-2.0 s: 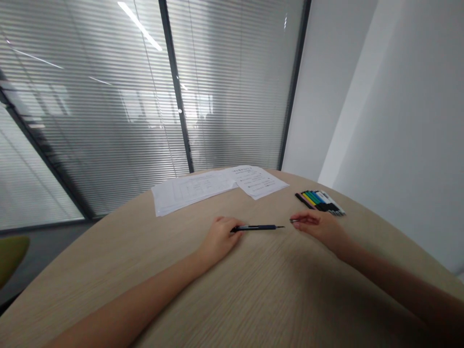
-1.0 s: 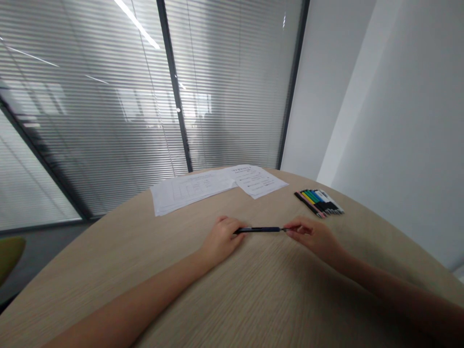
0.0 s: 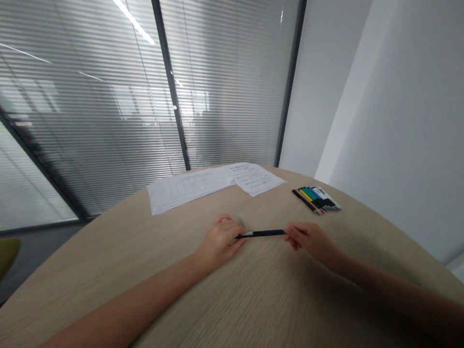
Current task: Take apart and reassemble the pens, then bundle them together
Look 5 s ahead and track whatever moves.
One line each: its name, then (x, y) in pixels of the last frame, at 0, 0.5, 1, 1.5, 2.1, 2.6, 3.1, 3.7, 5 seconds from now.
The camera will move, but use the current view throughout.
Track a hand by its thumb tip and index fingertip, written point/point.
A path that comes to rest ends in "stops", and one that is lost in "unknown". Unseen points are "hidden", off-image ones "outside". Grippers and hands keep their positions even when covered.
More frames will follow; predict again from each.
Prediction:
black retractable pen: (262, 233) (261, 232) (261, 235) (261, 234) (261, 233) (262, 233) (264, 235) (263, 233) (291, 206)
left hand: (246, 237)/(248, 236) (245, 236)/(246, 235) (246, 239)/(248, 237) (246, 238)/(248, 236) (244, 237)/(246, 235) (245, 237)/(247, 235) (244, 237)/(247, 235) (246, 235)/(246, 229) (239, 225)/(239, 217)
right hand: (284, 228)/(288, 245) (285, 236)/(281, 231) (285, 232)/(291, 245) (284, 233)/(285, 240) (285, 233)/(285, 236) (286, 235)/(283, 236) (284, 239)/(283, 244) (284, 239)/(288, 244) (305, 214)/(308, 216)

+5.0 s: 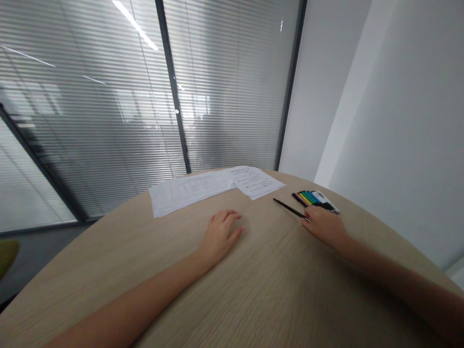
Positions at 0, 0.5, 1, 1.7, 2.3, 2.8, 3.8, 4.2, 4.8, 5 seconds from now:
black retractable pen: (291, 210) (303, 205) (300, 206) (302, 205) (302, 206) (302, 206) (302, 206) (303, 204) stops
bunch of colored pens: (316, 199) (316, 199) (316, 199) (316, 199) (316, 199) (316, 199) (324, 200) (327, 197) stops
left hand: (240, 228)/(240, 220) (243, 231)/(245, 226) (243, 231)/(245, 228) (243, 232)/(245, 230) (243, 232)/(246, 224) (244, 231)/(238, 213) (323, 234)/(298, 205) (324, 221)/(299, 195) (324, 218)/(300, 194) (323, 217)/(299, 194)
right hand: (305, 217)/(308, 219) (312, 215)/(315, 218) (310, 216)/(315, 222) (310, 215)/(316, 221) (282, 244)/(275, 216) (270, 244)/(265, 217) (325, 185)/(317, 193) (322, 181)/(313, 187) (317, 181)/(309, 185) (316, 182)/(308, 186)

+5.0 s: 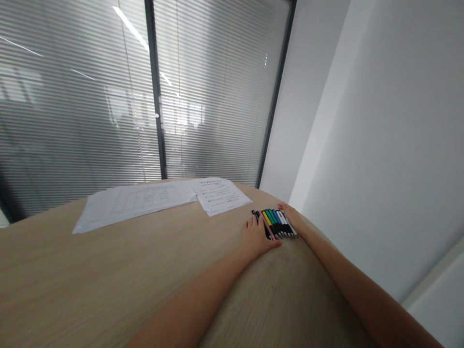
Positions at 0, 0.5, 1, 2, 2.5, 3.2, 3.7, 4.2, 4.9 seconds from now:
black retractable pen: (261, 225) (260, 225) (260, 226) (243, 218) (201, 245) (197, 252) (195, 257) (221, 235) (243, 228)
right hand: (282, 203)/(277, 206) (284, 202)/(278, 205) (259, 212)/(263, 217) (243, 212)/(240, 202) (226, 190)/(223, 229) (224, 197)/(192, 229) (221, 202)/(200, 236) (234, 196)/(218, 217) unknown

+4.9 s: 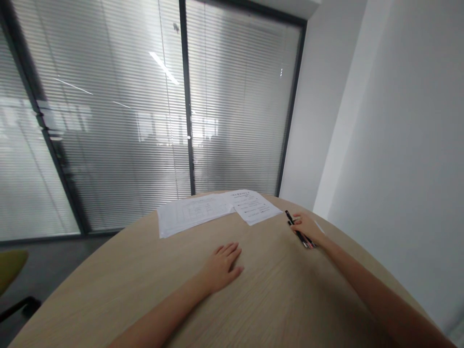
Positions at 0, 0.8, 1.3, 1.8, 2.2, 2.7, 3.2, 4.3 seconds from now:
left hand: (241, 269)/(241, 250) (242, 269)/(241, 251) (241, 268)/(241, 250) (281, 266)/(275, 243) (314, 250)/(297, 225) (309, 244)/(297, 227) (308, 241)/(297, 227) (301, 246)/(287, 233)

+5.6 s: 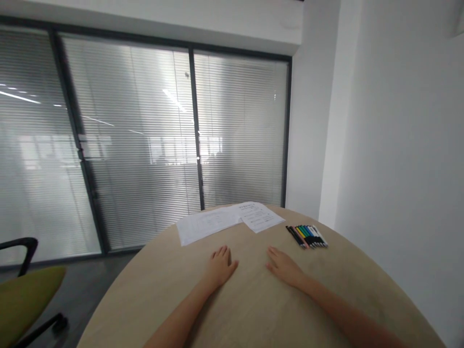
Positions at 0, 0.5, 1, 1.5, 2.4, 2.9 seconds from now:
left hand: (236, 260)/(229, 249) (241, 249)/(234, 239) (242, 249)/(235, 239) (242, 249)/(235, 240) (242, 250)/(236, 241) (242, 253)/(238, 247)
right hand: (267, 264)/(266, 252) (261, 249)/(263, 240) (263, 250)/(264, 241) (268, 255)/(267, 246) stops

